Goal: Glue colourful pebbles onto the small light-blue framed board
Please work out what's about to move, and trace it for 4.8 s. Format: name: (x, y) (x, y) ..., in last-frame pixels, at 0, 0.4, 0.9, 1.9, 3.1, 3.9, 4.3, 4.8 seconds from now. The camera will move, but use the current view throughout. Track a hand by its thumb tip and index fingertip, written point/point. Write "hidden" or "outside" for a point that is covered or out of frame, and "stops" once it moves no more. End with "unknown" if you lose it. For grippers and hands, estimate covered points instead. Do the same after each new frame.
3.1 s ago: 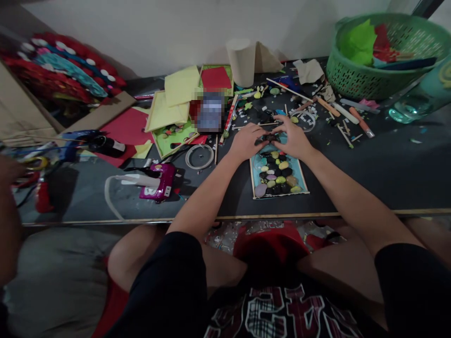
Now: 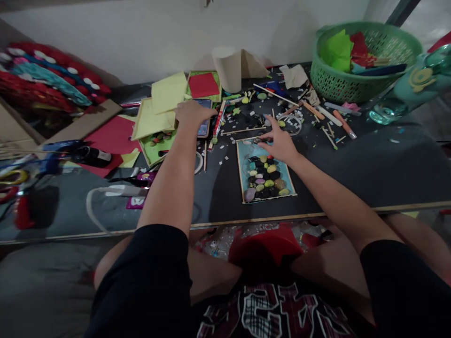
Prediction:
dark glossy pebble: (256, 141) (256, 143) (256, 142) (264, 133) stops
left hand: (217, 116)/(194, 110) (216, 117)/(196, 110) (225, 105)/(228, 101) (259, 136)/(262, 132) (257, 136)/(258, 131) stops
right hand: (260, 145)/(262, 116) (259, 145)/(261, 117) (260, 147)/(260, 120) (261, 136)/(269, 108) (256, 137)/(280, 99) (258, 143)/(277, 102) (259, 140)/(276, 102) (261, 139)/(269, 108)

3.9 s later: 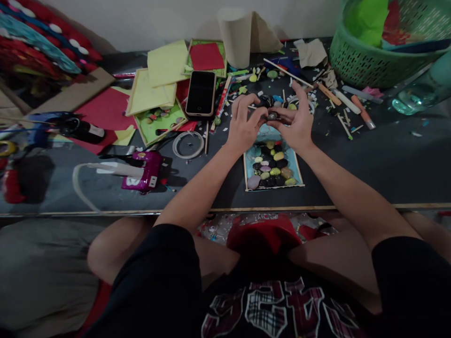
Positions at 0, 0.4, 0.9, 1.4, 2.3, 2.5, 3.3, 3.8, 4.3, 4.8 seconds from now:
right hand: (267, 126)/(291, 79) (268, 123)/(291, 80) (271, 122)/(281, 87) (267, 124)/(277, 90) (269, 118)/(282, 85) (268, 121)/(279, 86) (273, 118)/(284, 83) (270, 123)/(284, 85) (267, 128)/(280, 86) (273, 118)/(287, 87)

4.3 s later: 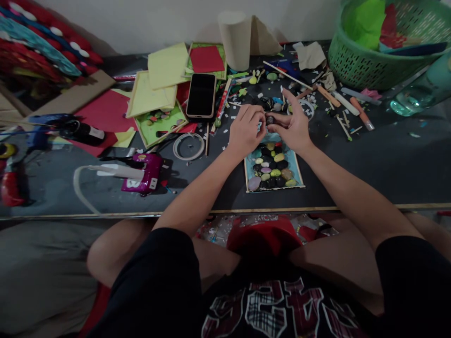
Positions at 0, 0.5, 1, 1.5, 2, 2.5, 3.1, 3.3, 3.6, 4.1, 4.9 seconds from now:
left hand: (269, 125)/(264, 123) (270, 122)/(269, 113) (268, 120)/(266, 122) (272, 124)/(264, 126) (272, 124)/(273, 114) (271, 125)/(273, 119) (269, 122)/(263, 119) (270, 123)/(263, 117) (270, 125)/(263, 115) (273, 134)/(271, 114) (272, 134)/(272, 119)
right hand: (267, 129)/(280, 88) (273, 119)/(287, 89) (271, 122)/(286, 91) (268, 126)/(282, 93) (274, 120)/(285, 90) (271, 122)/(284, 90) (270, 127)/(280, 91) (270, 128)/(280, 92) (268, 128)/(281, 93) (269, 124)/(279, 96) (269, 126)/(276, 98)

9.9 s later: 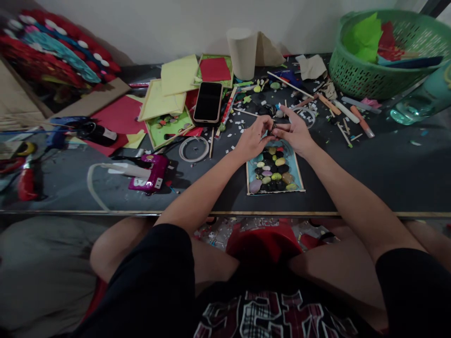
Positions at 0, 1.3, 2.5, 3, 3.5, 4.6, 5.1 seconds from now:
left hand: (276, 139)/(271, 125) (274, 136)/(268, 126) (271, 127)/(268, 129) (268, 131)/(267, 132) (266, 132)/(266, 131) (272, 129)/(270, 122) (272, 129)/(269, 130)
right hand: (270, 131)/(278, 106) (271, 134)/(278, 107) (271, 133)/(288, 98) (267, 135)/(283, 100) (268, 135)/(278, 103) (272, 130)/(285, 99) (269, 133)/(281, 102)

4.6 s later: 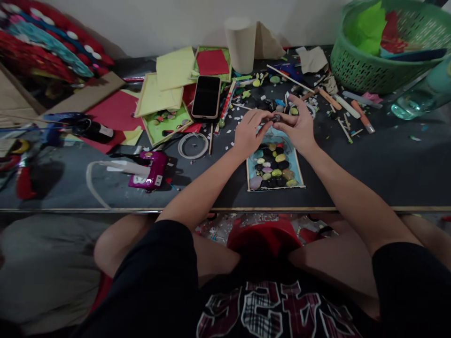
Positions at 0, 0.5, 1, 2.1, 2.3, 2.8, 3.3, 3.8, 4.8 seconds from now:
dark glossy pebble: (276, 118) (273, 123) (272, 127) (270, 121) (270, 119) (271, 126) stops
left hand: (271, 124)/(270, 117) (272, 124)/(268, 126) (269, 128)/(266, 129) (273, 131)/(276, 112) (269, 126)/(273, 114) (272, 130)/(276, 124) stops
right hand: (272, 126)/(284, 94) (268, 129)/(280, 97) (269, 131)/(274, 101) (276, 124)/(281, 99) (273, 126)/(285, 92) (269, 131)/(271, 99) (270, 130)/(271, 97) (270, 129)/(271, 99) (271, 129)/(282, 93)

